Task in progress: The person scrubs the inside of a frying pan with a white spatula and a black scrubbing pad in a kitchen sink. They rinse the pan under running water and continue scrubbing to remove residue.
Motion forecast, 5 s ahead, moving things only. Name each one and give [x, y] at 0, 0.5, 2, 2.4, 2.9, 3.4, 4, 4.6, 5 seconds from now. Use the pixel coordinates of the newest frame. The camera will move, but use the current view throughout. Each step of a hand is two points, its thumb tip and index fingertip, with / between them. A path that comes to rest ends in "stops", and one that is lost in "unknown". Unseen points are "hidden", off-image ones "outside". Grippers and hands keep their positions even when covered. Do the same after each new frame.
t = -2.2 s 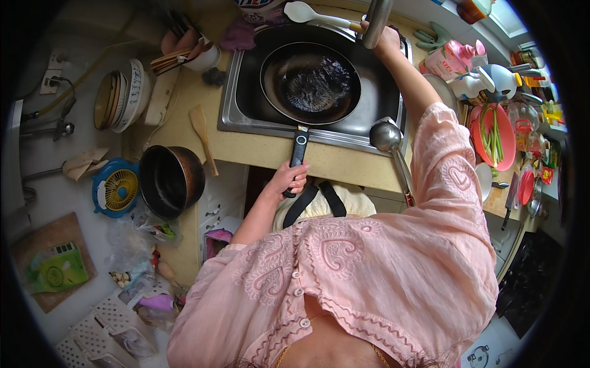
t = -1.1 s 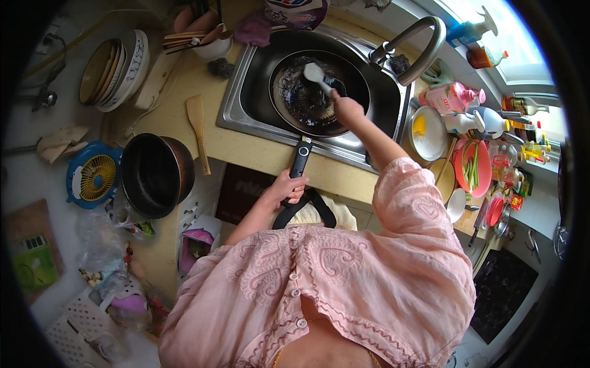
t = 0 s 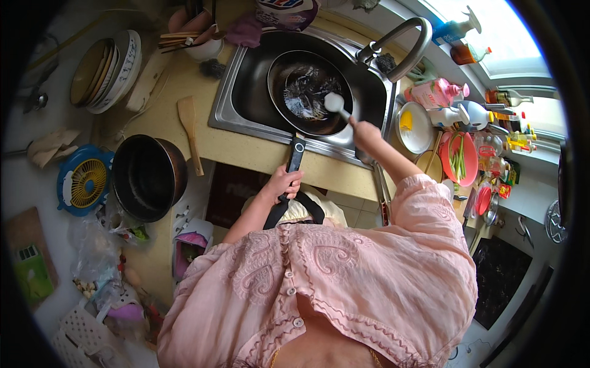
white long-handled dish brush: [344, 113] [352, 104] [282, 81] [334, 92] [336, 83] [329, 84] [348, 115] [299, 101] [349, 130]
right hand: [357, 130]/[350, 117] [365, 120]/[361, 115] [294, 91]/[295, 90] [335, 101]/[337, 102] [349, 96]/[342, 86] [339, 97]/[336, 93] [357, 123]/[357, 121] [317, 117]/[309, 104] [361, 137]/[353, 131]

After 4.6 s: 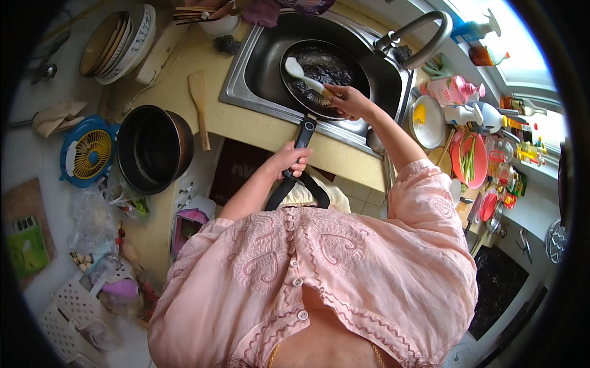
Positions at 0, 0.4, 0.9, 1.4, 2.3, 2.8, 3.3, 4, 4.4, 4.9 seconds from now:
white long-handled dish brush: [312, 83] [361, 116] [342, 86] [327, 81] [343, 97] [343, 69] [349, 106] [352, 90] [306, 61] [349, 102]
right hand: [329, 100]/[322, 86] [373, 124]/[365, 118] [346, 94]/[347, 95] [336, 93]/[336, 93] [349, 107]/[348, 102] [350, 82]/[350, 78] [363, 116]/[358, 114] [358, 96]/[358, 97] [315, 71]/[309, 70] [362, 110]/[358, 111]

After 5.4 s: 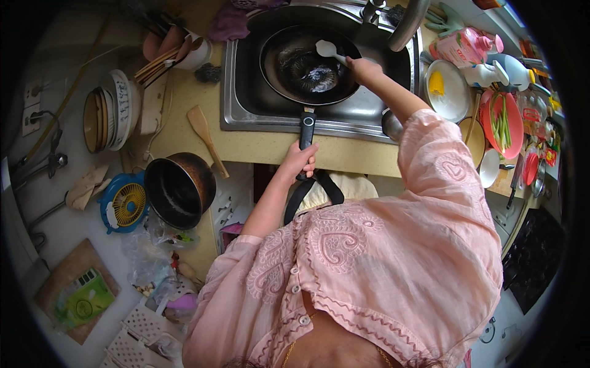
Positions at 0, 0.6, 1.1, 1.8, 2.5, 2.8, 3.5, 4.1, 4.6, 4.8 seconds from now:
black frying pan: [310, 66] [312, 71] [305, 73] [306, 73] [310, 72] [316, 72] [316, 75] [316, 77] [320, 76] [323, 71]
white long-handled dish brush: [339, 58] [350, 88] [319, 95] [289, 59] [309, 40] [356, 47] [286, 69] [357, 105] [341, 67] [359, 86]
left hand: [318, 145]/[312, 148] [312, 153]/[304, 152] [314, 159]/[307, 161] [315, 163]/[307, 162] [319, 165]/[312, 162] [320, 165]/[314, 161] [316, 160]/[310, 162] [318, 159]/[312, 161] [316, 163]/[309, 160] [318, 166]/[311, 163]
right hand: [348, 65]/[351, 67] [362, 101]/[359, 90] [339, 102]/[335, 98] [308, 71]/[302, 58] [322, 49]/[329, 47] [368, 64]/[366, 54] [297, 77]/[300, 79] [375, 113]/[369, 109] [348, 73]/[353, 77] [368, 90]/[370, 93]

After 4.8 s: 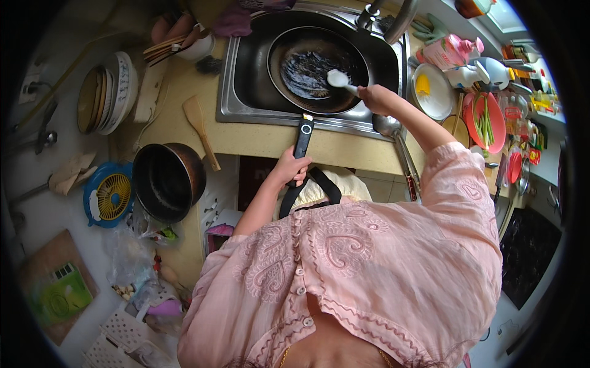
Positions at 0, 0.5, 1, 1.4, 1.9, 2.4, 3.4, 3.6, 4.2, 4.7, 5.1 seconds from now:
white long-handled dish brush: [350, 87] [340, 105] [315, 80] [332, 92] [322, 75] [293, 89] [324, 70] [306, 88] [304, 78] [343, 95] [337, 99]
left hand: [311, 160]/[304, 157] [306, 169]/[300, 164] [305, 164]/[300, 161] [305, 164]/[299, 164] [304, 164]/[298, 164] [307, 163]/[301, 163] [308, 154]/[302, 157] [309, 155]/[303, 157] [309, 155]/[303, 156] [318, 147]/[312, 145] [313, 143]/[306, 142]
right hand: [358, 90]/[360, 94] [364, 109]/[353, 104] [334, 88]/[334, 91] [354, 101]/[345, 97] [342, 82]/[337, 82] [310, 93]/[308, 96] [335, 84]/[332, 83] [317, 92]/[323, 93] [320, 90]/[319, 87] [369, 109]/[365, 106] [353, 110]/[348, 108]

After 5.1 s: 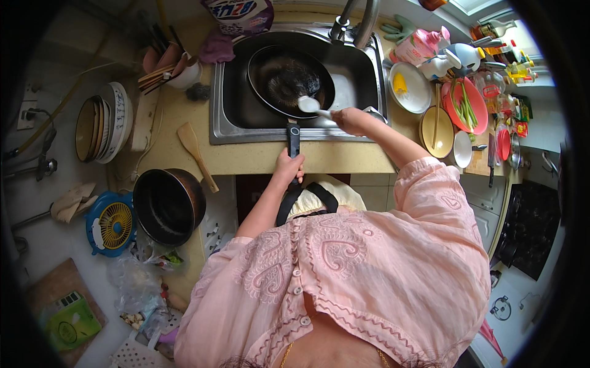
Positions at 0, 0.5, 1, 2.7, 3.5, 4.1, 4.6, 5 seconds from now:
white long-handled dish brush: [321, 111] [314, 118] [318, 126] [305, 36] [300, 39] stops
left hand: [304, 155]/[297, 155] [285, 160]/[278, 159] [278, 166]/[270, 159] [306, 167]/[301, 169] [306, 164]/[301, 168] unknown
right hand: [337, 119]/[333, 118] [328, 133]/[323, 122] [334, 144]/[330, 131] [338, 36]/[338, 33] [335, 39]/[335, 37] [338, 40]/[334, 38] [336, 39]/[336, 38] [332, 39]/[336, 39]

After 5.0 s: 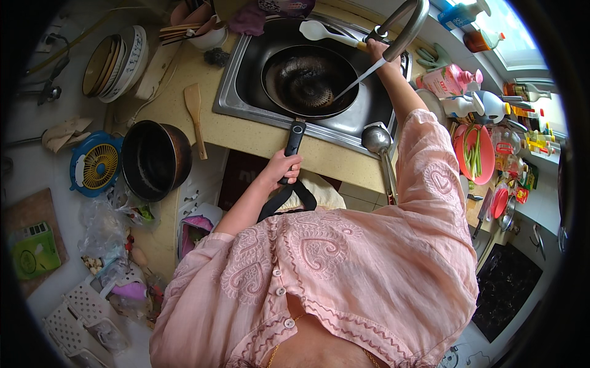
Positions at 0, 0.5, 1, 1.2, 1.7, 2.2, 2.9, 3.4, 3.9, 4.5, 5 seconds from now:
white long-handled dish brush: [336, 38] [336, 37] [338, 38] [337, 37] [337, 37] [335, 40] [319, 91] [334, 101] [347, 102] [341, 61] [340, 77]
right hand: [367, 47]/[372, 48] [367, 46]/[370, 48] [368, 44]/[371, 48] [367, 45]/[371, 48] [366, 43]/[371, 47] [365, 46]/[370, 46] [340, 100]/[332, 86] [346, 106]/[349, 110] [362, 113]/[357, 104] [348, 76]/[351, 69] [347, 96]/[347, 85]

